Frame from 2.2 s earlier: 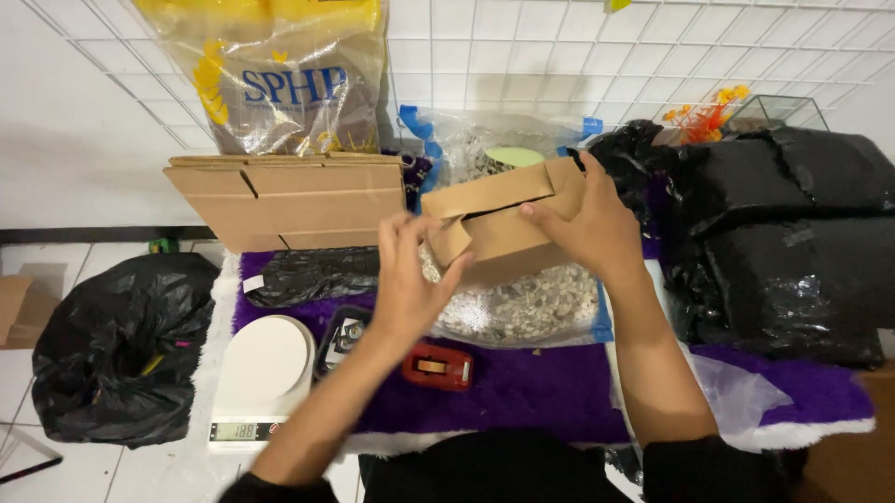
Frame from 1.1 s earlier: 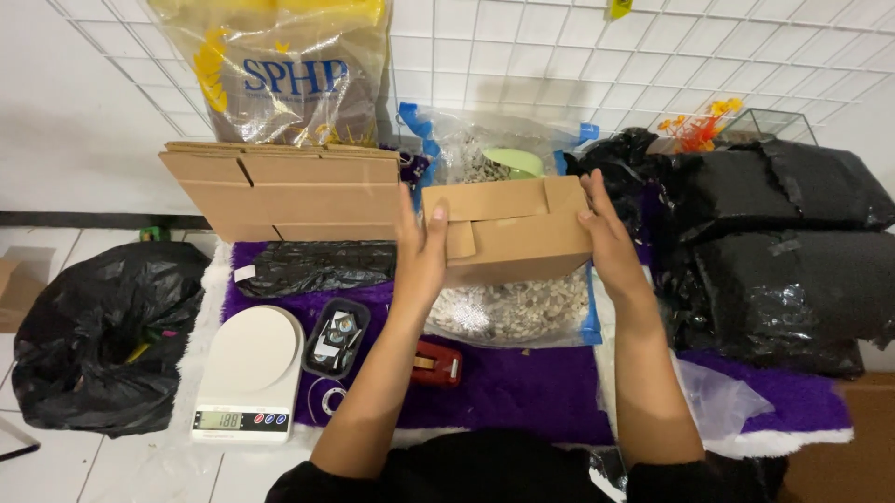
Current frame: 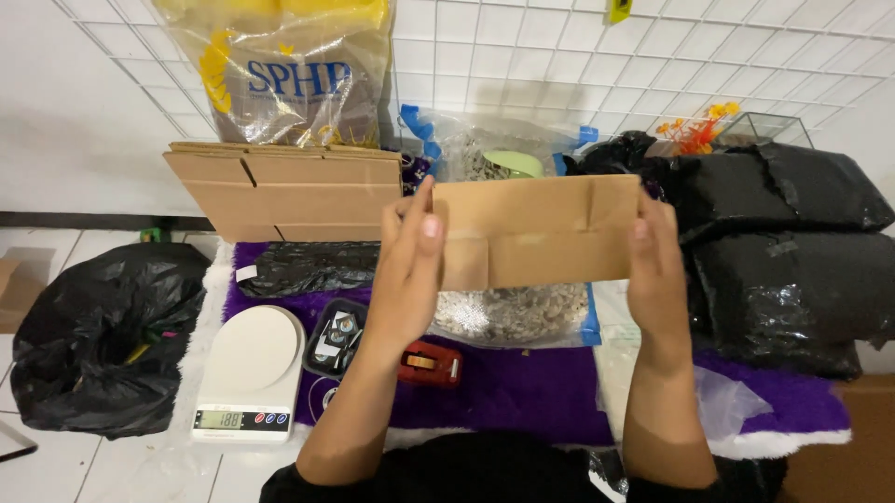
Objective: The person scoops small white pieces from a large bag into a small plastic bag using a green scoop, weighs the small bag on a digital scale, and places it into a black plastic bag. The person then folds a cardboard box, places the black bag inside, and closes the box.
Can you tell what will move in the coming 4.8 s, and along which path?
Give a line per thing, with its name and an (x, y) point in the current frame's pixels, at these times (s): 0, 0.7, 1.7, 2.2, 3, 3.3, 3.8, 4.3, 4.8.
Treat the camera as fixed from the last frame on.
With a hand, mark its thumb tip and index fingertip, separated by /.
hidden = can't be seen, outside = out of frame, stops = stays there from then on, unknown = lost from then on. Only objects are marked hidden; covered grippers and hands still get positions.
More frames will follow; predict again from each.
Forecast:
small brown cardboard box: (536, 233) (520, 270) (515, 262) (512, 258) (513, 337) (507, 330) (506, 314) (523, 251) (528, 243)
small black plastic-wrapped bundle: hidden hidden (500, 212) (494, 215) (485, 221) (488, 220) (527, 188) (549, 201) (504, 258)
left hand: (434, 220)/(430, 183) (405, 237)/(422, 255) (434, 226)/(454, 213) (398, 259)/(419, 200) (437, 370)/(441, 289) (435, 368)/(433, 287) (440, 352)/(435, 272) (466, 313)/(450, 221) (482, 310)/(462, 219)
right hand: (643, 224)/(631, 188) (625, 241)/(598, 220) (598, 244)/(578, 237) (600, 246)/(583, 239) (473, 247)/(473, 199) (475, 237)/(480, 207) (513, 182)/(520, 179) (545, 238)/(527, 207) (520, 272)/(508, 246)

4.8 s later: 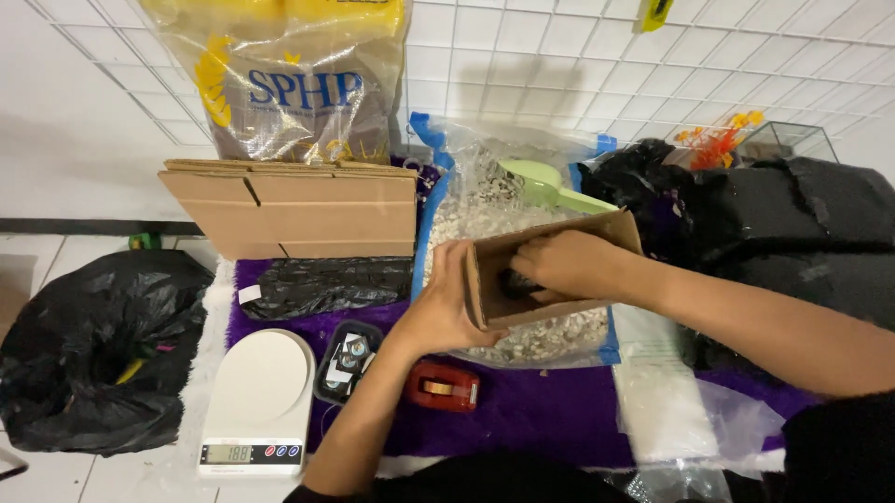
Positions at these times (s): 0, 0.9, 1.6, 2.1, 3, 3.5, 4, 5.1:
small brown cardboard box: (551, 271) (547, 267) (549, 266) (542, 263) (553, 265) (549, 272) (550, 269) (535, 264)
small black plastic-wrapped bundle: (522, 281) (516, 272) (523, 266) (521, 262) (521, 266) (517, 264) (523, 263) (519, 257)
left hand: (503, 342)/(479, 244) (504, 341)/(474, 245) (501, 342)/(471, 240) (495, 330)/(460, 237) (522, 323)/(499, 289) (517, 328)/(495, 294) (513, 325)/(498, 278) (502, 305)/(488, 284)
right hand: (536, 293)/(523, 266) (530, 295)/(507, 250) (558, 277)/(568, 269) (570, 246)/(567, 252) (524, 254)/(535, 257) (518, 260)/(526, 248) (520, 263)/(540, 268) (614, 297)/(584, 262)

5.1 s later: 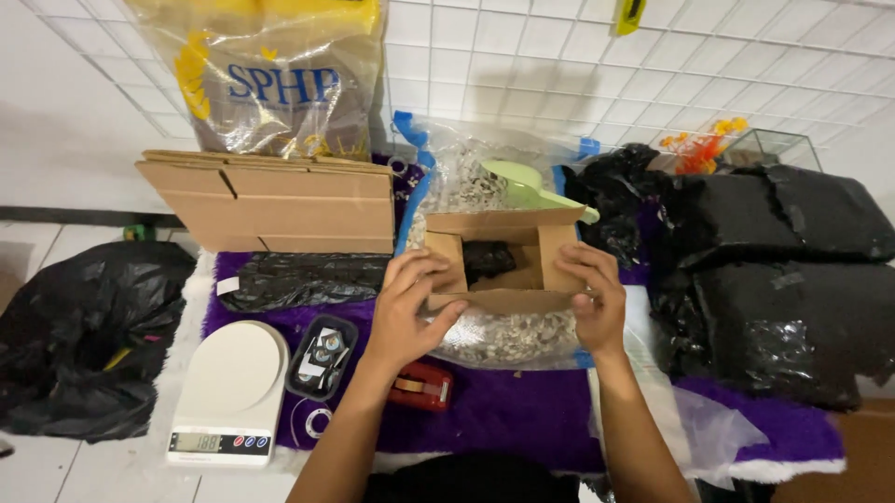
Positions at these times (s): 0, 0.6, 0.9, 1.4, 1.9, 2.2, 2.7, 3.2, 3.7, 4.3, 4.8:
left hand: (469, 301)/(456, 280) (448, 273)/(418, 216) (456, 282)/(429, 224) (441, 265)/(450, 244) (442, 265)/(449, 245) (437, 262)/(445, 238) (441, 267)/(445, 238) (505, 283)/(502, 277) (529, 265)/(549, 209) (538, 269)/(519, 243) (527, 272)/(517, 246)
right hand: (580, 296)/(556, 262) (570, 264)/(612, 219) (570, 269)/(613, 224) (564, 282)/(564, 242) (567, 284)/(563, 246) (566, 287)/(564, 249) (571, 280)/(573, 241) (553, 251)/(593, 200) (558, 232)/(614, 164) (566, 225)/(579, 214) (540, 263)/(552, 231)

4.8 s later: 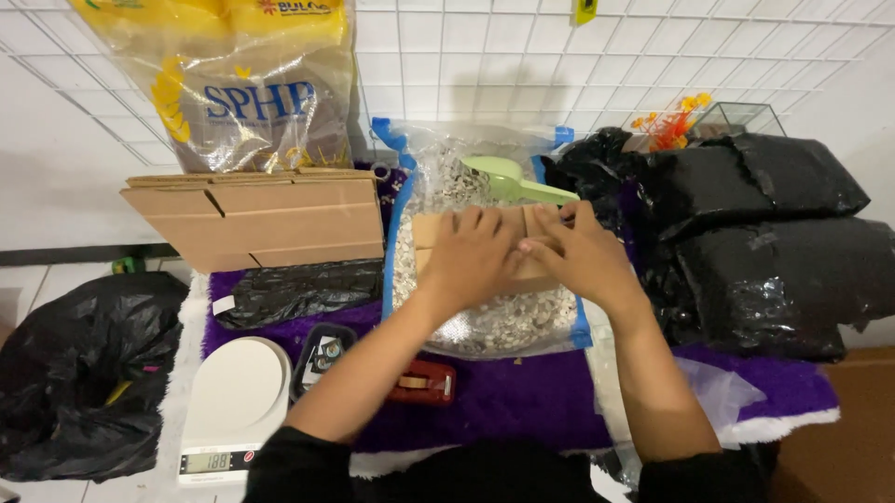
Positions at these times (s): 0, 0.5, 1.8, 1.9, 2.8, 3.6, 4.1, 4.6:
small brown cardboard box: (496, 251) (489, 251) (484, 248) (486, 247) (488, 244) (493, 245) (489, 252) (490, 273)
left hand: (516, 256)/(504, 233) (433, 251)/(463, 235) (450, 285)/(436, 274) (438, 280)/(420, 270) (471, 324)/(456, 272) (476, 247)/(454, 203) (444, 234)/(400, 229) (426, 259)/(404, 227)
right hand: (528, 246)/(537, 215) (487, 278)/(499, 237) (474, 248)/(511, 189) (474, 246)/(510, 194) (495, 263)/(505, 211) (509, 241)/(528, 198) (552, 223)/(549, 204) (557, 244)/(574, 218)

